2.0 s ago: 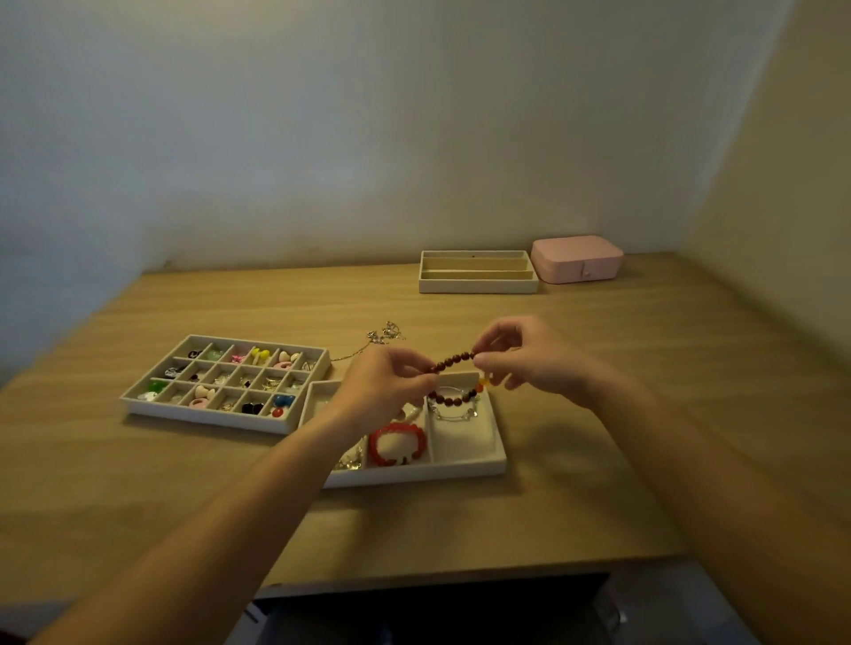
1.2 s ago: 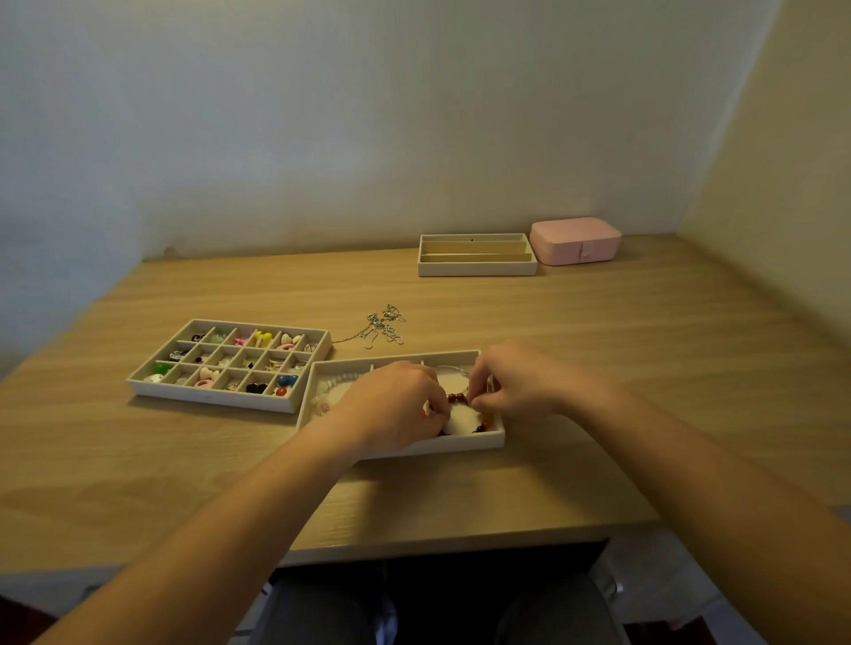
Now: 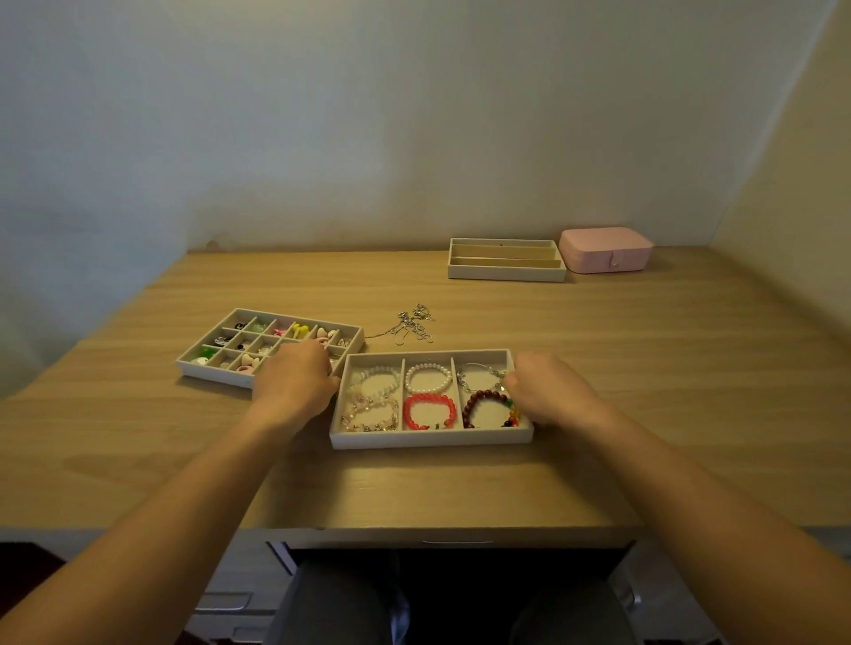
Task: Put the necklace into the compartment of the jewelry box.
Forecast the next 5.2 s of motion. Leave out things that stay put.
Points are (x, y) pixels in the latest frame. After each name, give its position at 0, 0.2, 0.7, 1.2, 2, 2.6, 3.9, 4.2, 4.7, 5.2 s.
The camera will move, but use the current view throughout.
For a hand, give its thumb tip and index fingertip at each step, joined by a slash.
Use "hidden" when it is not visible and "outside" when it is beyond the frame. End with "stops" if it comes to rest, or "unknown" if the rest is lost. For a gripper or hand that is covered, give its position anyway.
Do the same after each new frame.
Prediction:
white three-compartment bracelet tray: (431, 399) (410, 397) (360, 386) (346, 368) (238, 369) stops
white grid tray of earrings: (271, 347) (266, 331) (268, 343) (259, 344) (251, 324) stops
white tray with three long slots: (505, 259) (505, 259) (505, 259) (505, 259) (505, 259) (502, 252) (422, 414) stops
left hand: (330, 372)/(326, 374) (322, 340)/(312, 342) (331, 362)/(327, 357) (330, 378)/(318, 364) (424, 309)/(408, 292) (467, 279)/(473, 263) (360, 366)/(372, 357) (351, 346)/(357, 336) (358, 331)/(369, 317) (378, 325)/(379, 322)
right hand: (511, 374)/(516, 390) (494, 380)/(496, 397) (368, 376)/(359, 399) (362, 371)/(339, 391) (434, 288)/(428, 290) (518, 281)/(519, 259) (449, 459)/(441, 454) (403, 397)/(413, 405) (415, 318)/(397, 324) (423, 299)/(412, 298)

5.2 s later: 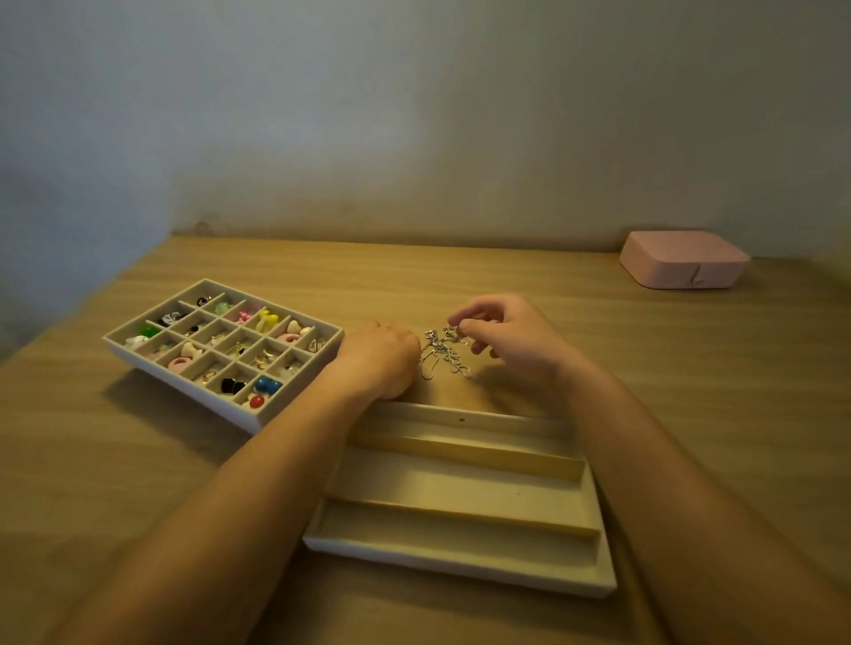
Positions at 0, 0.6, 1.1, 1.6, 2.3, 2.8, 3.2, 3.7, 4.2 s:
thin dark silver chain necklace: (425, 352) (439, 311) (476, 304) (453, 306) (459, 323) (471, 320) (441, 348) (461, 364) (457, 430)
left hand: (400, 350)/(401, 343) (417, 309)/(425, 314) (409, 310)/(421, 319) (373, 286)/(385, 282) (374, 289)/(383, 278) (374, 303)/(381, 286) (338, 282)/(356, 298) (361, 325)/(349, 353) (370, 359)/(358, 372)
right hand: (464, 322)/(448, 320) (457, 321)/(453, 324) (536, 278)/(528, 299) (536, 314)/(522, 312) (535, 359)/(538, 340) (553, 339)/(574, 329) (530, 337)/(539, 323) (566, 391)/(568, 364) (559, 430)/(565, 401)

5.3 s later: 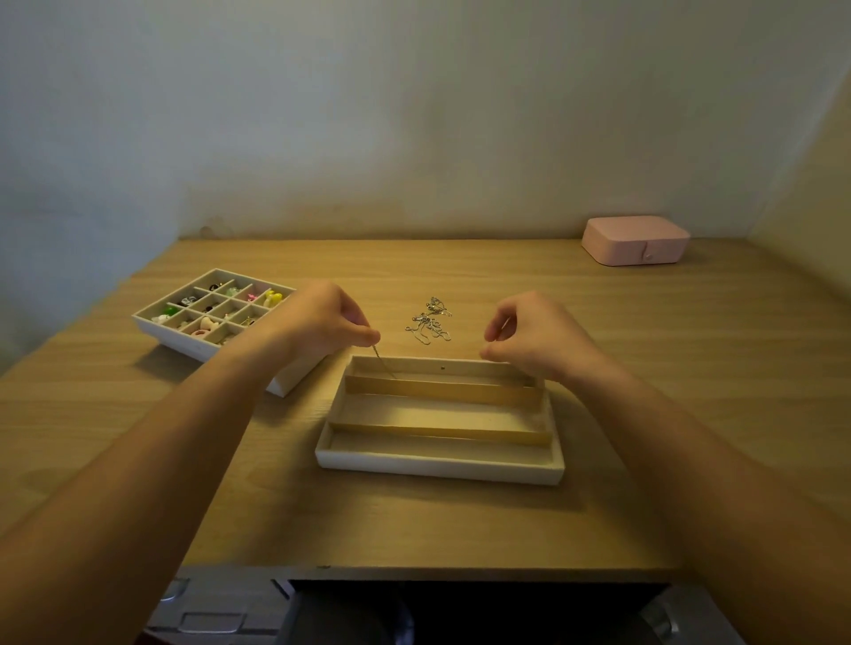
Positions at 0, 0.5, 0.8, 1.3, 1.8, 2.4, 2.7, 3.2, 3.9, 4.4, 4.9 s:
thin dark silver chain necklace: (419, 380) (434, 382) stops
thicker silver chain necklace: (427, 328) (427, 328) (427, 328) (427, 328) (427, 328) (430, 329) (414, 301) (424, 258) (437, 283) (446, 290) (477, 277)
left hand: (380, 336)/(371, 339) (366, 363)/(375, 357) (357, 354)/(375, 353) (367, 362)/(379, 352) (409, 325)/(414, 322) (416, 319)/(415, 322) (417, 269)/(417, 271) (397, 249)/(401, 268) (407, 287)/(401, 292) (458, 300)/(454, 267) (422, 258)/(430, 269)
right hand: (478, 353)/(486, 342) (447, 327)/(458, 323) (450, 325)/(458, 322) (465, 313)/(467, 320) (432, 335)/(429, 335) (441, 309)/(426, 308) (415, 287)/(411, 292) (478, 220)/(495, 248) (467, 201)/(446, 215) (429, 194)/(407, 232) (489, 185)/(497, 222)

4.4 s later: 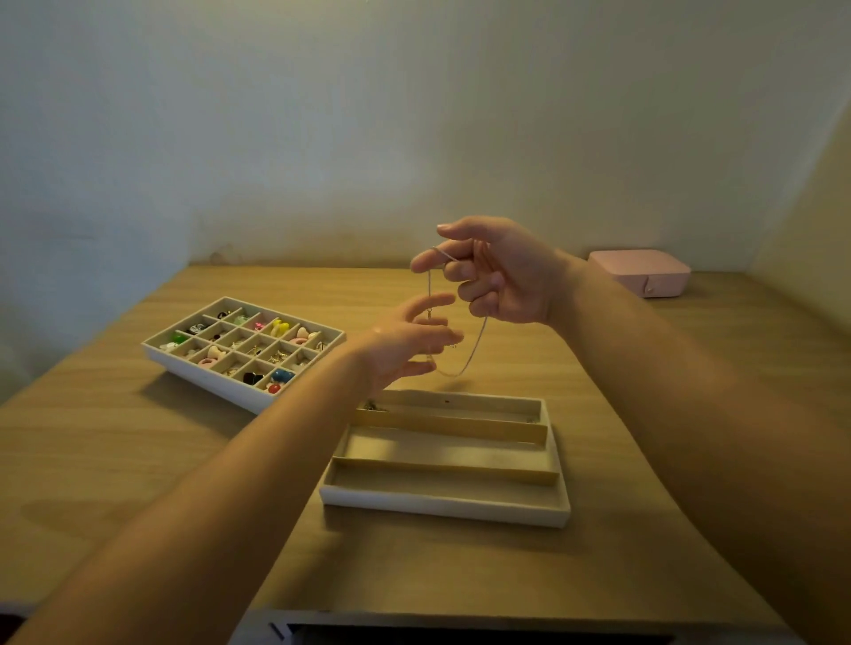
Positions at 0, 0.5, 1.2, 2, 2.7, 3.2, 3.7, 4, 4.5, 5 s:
thicker silver chain necklace: (452, 326) (484, 315) (465, 308) (456, 294) (445, 434) (448, 449) stops
left hand: (463, 335)/(460, 302) (429, 295)/(437, 306) (398, 322)/(421, 325) (398, 352)/(411, 334) (362, 421)/(371, 411) (369, 430)/(381, 427) (370, 437)/(382, 423) (371, 428)/(383, 428) (381, 436)/(379, 431) (368, 435)/(371, 432)
right hand: (438, 235)/(416, 270) (495, 228)/(503, 263) (507, 236)/(492, 234) (514, 245)/(503, 244) (523, 421)/(525, 417) (520, 440)/(526, 430) (527, 444)/(523, 422) (528, 442)/(522, 438) (533, 452)/(532, 457) (531, 453)/(533, 453)

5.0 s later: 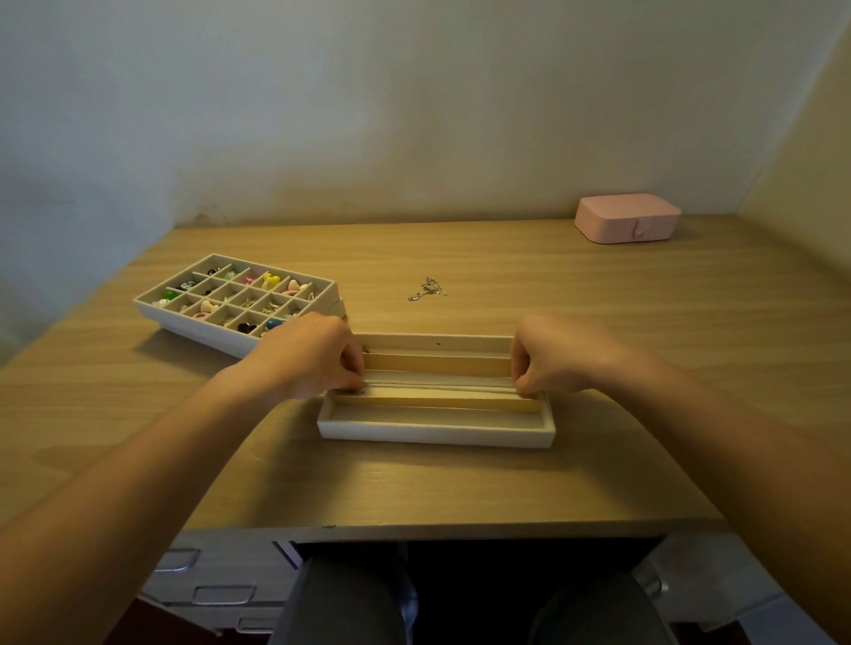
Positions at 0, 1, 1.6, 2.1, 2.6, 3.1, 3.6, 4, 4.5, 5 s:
fine chain necklace with small pendant: (428, 289) (432, 288) (430, 265) (437, 272) (439, 264) (435, 209) (439, 222) (397, 212) (456, 231) (501, 261)
left hand: (363, 377)/(365, 375) (425, 297)/(418, 300) (420, 211)/(432, 215) (438, 219)/(437, 223) (403, 183)/(402, 198) (368, 192)/(356, 210) (384, 261)/(393, 260) (354, 274)/(364, 280) (389, 194)/(407, 208) (508, 67)/(509, 170)
right hand: (519, 387)/(521, 386) (443, 277)/(426, 276) (430, 224)/(417, 235) (428, 220)/(426, 230) (461, 175)/(481, 210) (523, 158)/(516, 186) (482, 132)/(469, 148) (457, 134)/(442, 139) (413, 97)/(398, 126) (508, 109)/(492, 144)

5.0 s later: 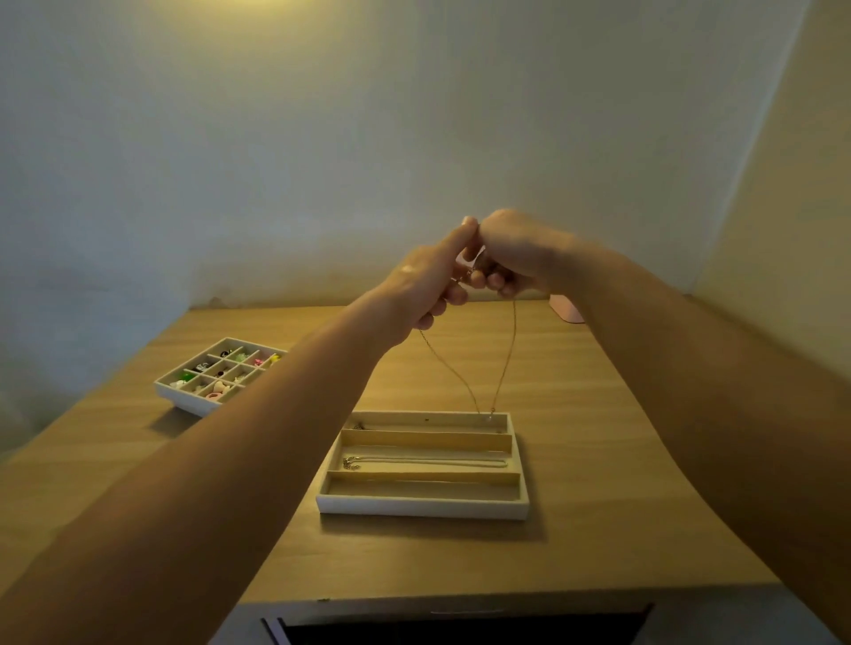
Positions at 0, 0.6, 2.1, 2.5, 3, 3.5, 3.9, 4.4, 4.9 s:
fine chain necklace with small pendant: (475, 352) (457, 335) (422, 473) (419, 483) (427, 485) stops
left hand: (470, 217)/(477, 284) (442, 225)/(435, 251) (341, 443)/(344, 443) (330, 448)/(335, 455) (360, 469)/(369, 470) (352, 486)/(358, 477) (337, 477)/(348, 472) (361, 486)/(343, 460) (346, 498)/(331, 466)
right hand: (475, 238)/(464, 263) (450, 348)/(444, 361) (502, 469)/(495, 469) (497, 477)/(494, 476) (503, 477)/(497, 474) (502, 462)/(495, 460) (509, 471)/(504, 474) (493, 487)/(501, 456) (504, 494)/(511, 465)

